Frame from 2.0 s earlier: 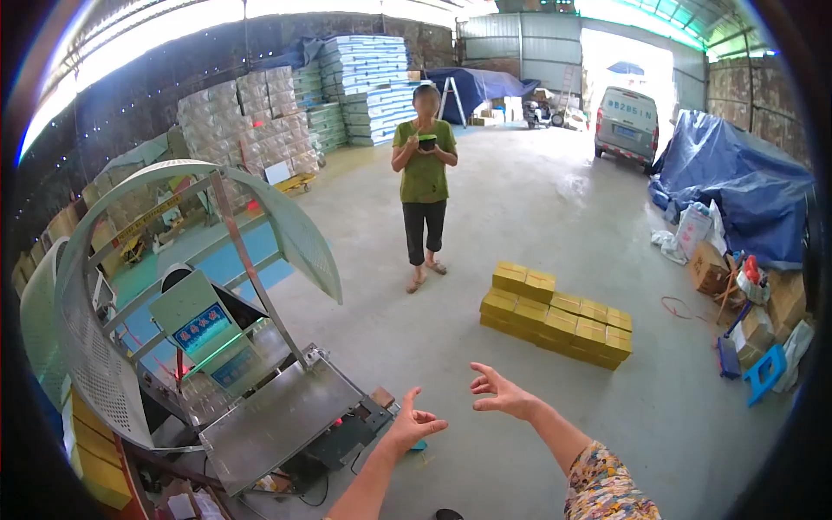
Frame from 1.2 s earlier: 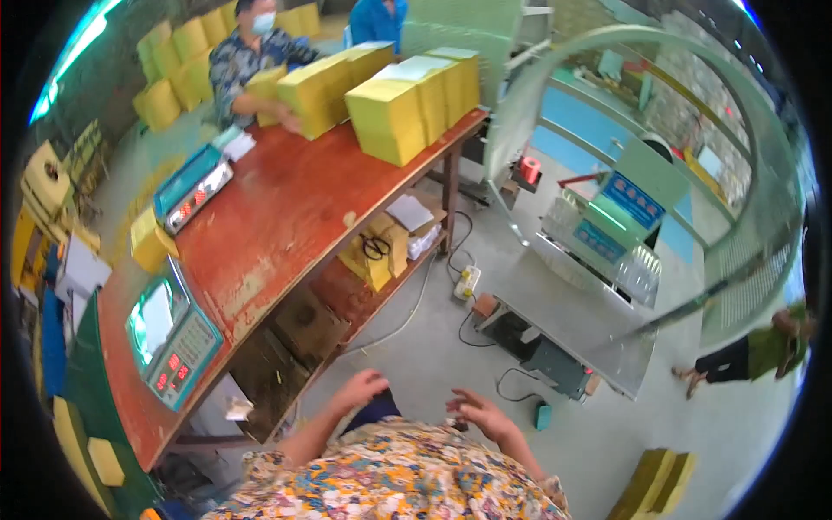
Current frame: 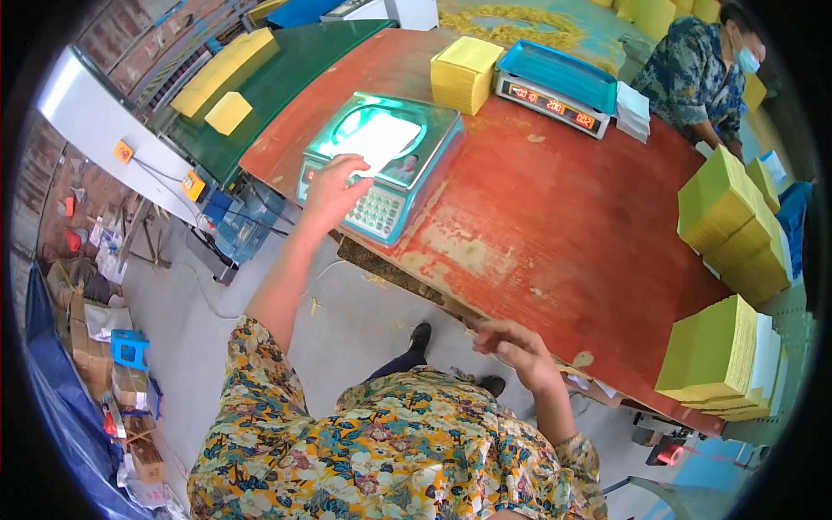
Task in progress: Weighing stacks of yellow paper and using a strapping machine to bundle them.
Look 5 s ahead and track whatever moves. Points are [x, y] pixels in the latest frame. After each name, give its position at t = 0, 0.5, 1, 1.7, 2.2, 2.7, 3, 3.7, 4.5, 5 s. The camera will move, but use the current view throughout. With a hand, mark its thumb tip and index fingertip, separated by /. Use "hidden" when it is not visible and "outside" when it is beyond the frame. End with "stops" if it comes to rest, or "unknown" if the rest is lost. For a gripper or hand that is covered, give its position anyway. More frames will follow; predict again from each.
white paper sheet: [381, 140] [383, 140] [456, 174] [495, 202] [485, 211] [493, 242] [503, 255] [503, 279] [542, 319] [538, 335]
white paper sheet: hidden hidden hidden hidden hidden hidden hidden [507, 261] [375, 121] [460, 144]
left hand: [369, 184]/[366, 164] [356, 166]/[360, 159] [438, 227]/[436, 227] [485, 230]/[486, 232] [476, 231]/[479, 234] [486, 241]/[486, 248] [492, 273]/[487, 274] [493, 278]/[491, 279] [350, 109]/[354, 113] [427, 127]/[419, 129]
right hand: [500, 347]/[484, 329] [404, 280]/[394, 268] [465, 204]/[475, 185] [495, 237]/[509, 208] [487, 241]/[502, 214] [488, 266]/[501, 256] [505, 280]/[498, 281] [504, 290]/[495, 291] [554, 340]/[562, 339] [547, 358]/[557, 350]

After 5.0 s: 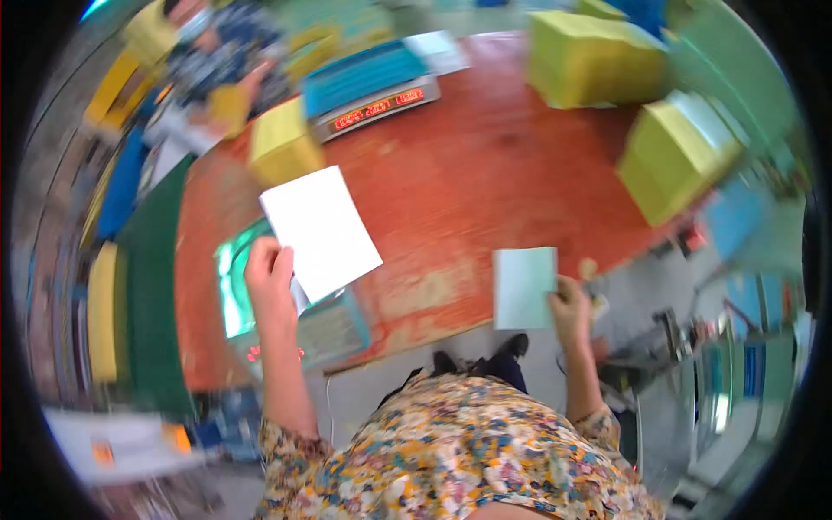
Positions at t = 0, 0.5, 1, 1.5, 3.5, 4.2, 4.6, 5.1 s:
stack of yellow paper: [666, 165] [666, 165] [666, 165] [666, 165] [603, 238] [550, 247] stops
white paper sheet: [525, 289] [561, 289] [610, 267] [609, 266] [597, 277] [601, 253] [593, 243] [596, 230]
white paper sheet: [322, 233] [626, 158] [660, 141] [664, 142] [606, 217] hidden hidden hidden
left hand: [285, 248]/[281, 257] [625, 121]/[623, 130] [671, 114]/[669, 116] [664, 115]/[674, 112] [615, 197]/[624, 169] [472, 250]/[477, 235] [460, 253]/[480, 249] [464, 253]/[474, 248]
right hand: [548, 293]/[548, 280] [583, 297]/[583, 294] [628, 274]/[626, 272] [628, 277]/[625, 275] [608, 283]/[603, 271] [605, 251]/[588, 236] [598, 249]/[590, 238] [596, 241]/[592, 235]

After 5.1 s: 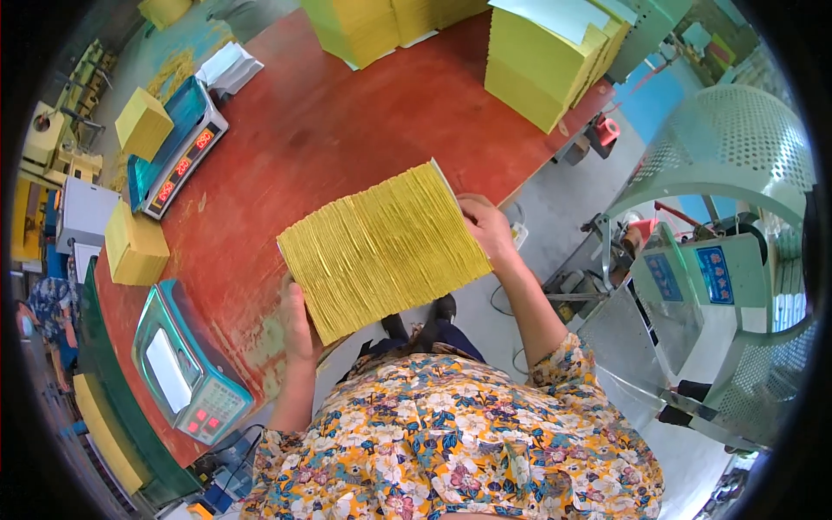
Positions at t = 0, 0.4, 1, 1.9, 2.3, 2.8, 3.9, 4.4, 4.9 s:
stack of yellow paper: [383, 250] [381, 251] [382, 254] [576, 364] [660, 376] [653, 373] [675, 386] [670, 387] [659, 377]
white paper sheet: [454, 199] hidden hidden [632, 369] hidden hidden hidden hidden hidden
left hand: [291, 286]/[308, 270] [282, 283]/[309, 266] [295, 286]/[317, 276] [514, 323]/[520, 305] [618, 384]/[626, 370] [620, 380]/[621, 368] [617, 380]/[622, 366] [621, 389]/[630, 371] [632, 386]/[638, 373]
right hand: [454, 214]/[451, 205] [458, 209]/[446, 206] [463, 212]/[449, 211] [624, 396]/[612, 373] [663, 398]/[669, 393] [660, 399]/[662, 397] [694, 416]/[707, 409] [674, 376]/[696, 360] [647, 416]/[658, 406]

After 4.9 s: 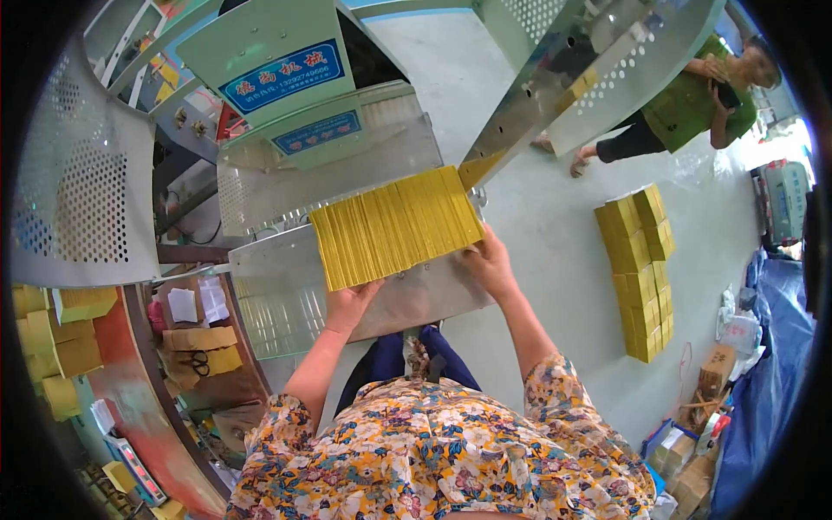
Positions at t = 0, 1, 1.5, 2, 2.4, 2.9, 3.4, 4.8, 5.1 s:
stack of yellow paper: [395, 226] [356, 276] [365, 273] [368, 199] [370, 194] [370, 195] [370, 192] [358, 272] [384, 304]
white paper sheet: hidden [420, 243] hidden hidden hidden hidden hidden [415, 231] [455, 289]
left hand: [381, 276]/[372, 259] [278, 285]/[295, 276] [290, 277]/[312, 259] [300, 195]/[319, 185] [307, 200]/[318, 187] [322, 206]/[322, 194] [323, 205]/[330, 198] [294, 269]/[312, 264] [335, 282]/[356, 279]
right hand: [475, 249]/[473, 221] [426, 247]/[423, 232] [425, 249]/[417, 229] [424, 182]/[424, 165] [426, 175]/[429, 160] [418, 185]/[423, 158] [416, 185]/[418, 162] [425, 251]/[430, 248] [454, 294]/[448, 287]

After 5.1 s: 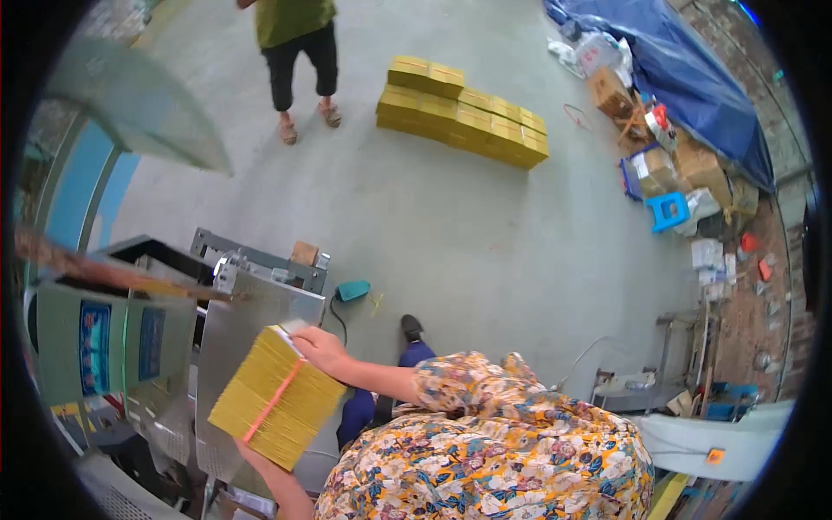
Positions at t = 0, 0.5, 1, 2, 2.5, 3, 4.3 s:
stack of yellow paper: [277, 396] [461, 271] [498, 162] [472, 95] [464, 110] [472, 109] hidden
left hand: [234, 423]/[244, 405] [426, 234]/[431, 233] [474, 121]/[473, 132] [468, 85]/[455, 86] [467, 102]/[452, 94] [451, 157]/[437, 165] [539, 369]/[536, 372]
right hand: [294, 339]/[291, 337] [491, 255]/[477, 253] [526, 160]/[511, 161] [491, 97]/[482, 103] [486, 109]/[484, 116] [498, 156]/[498, 159] [391, 281]/[393, 280]

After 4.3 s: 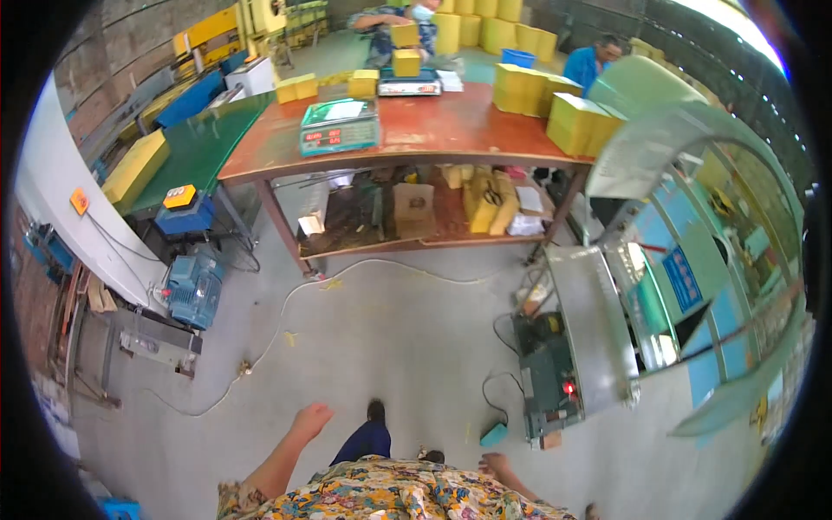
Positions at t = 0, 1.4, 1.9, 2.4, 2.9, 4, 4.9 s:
white paper sheet: [345, 110] [328, 101] [326, 102] [327, 102] [328, 101] [408, 108] [481, 112]
left hand: [333, 414]/[330, 410] [329, 130]/[336, 122] [331, 127]/[337, 121] [331, 132]/[338, 123] [331, 129]/[336, 123] [410, 129]/[416, 126] [477, 127]/[481, 132]
right hand: [483, 454]/[481, 455] [362, 201]/[360, 205] [338, 144]/[338, 143] [335, 152]/[334, 152] [335, 152]/[334, 151] [399, 140]/[412, 134] [476, 135]/[482, 135]

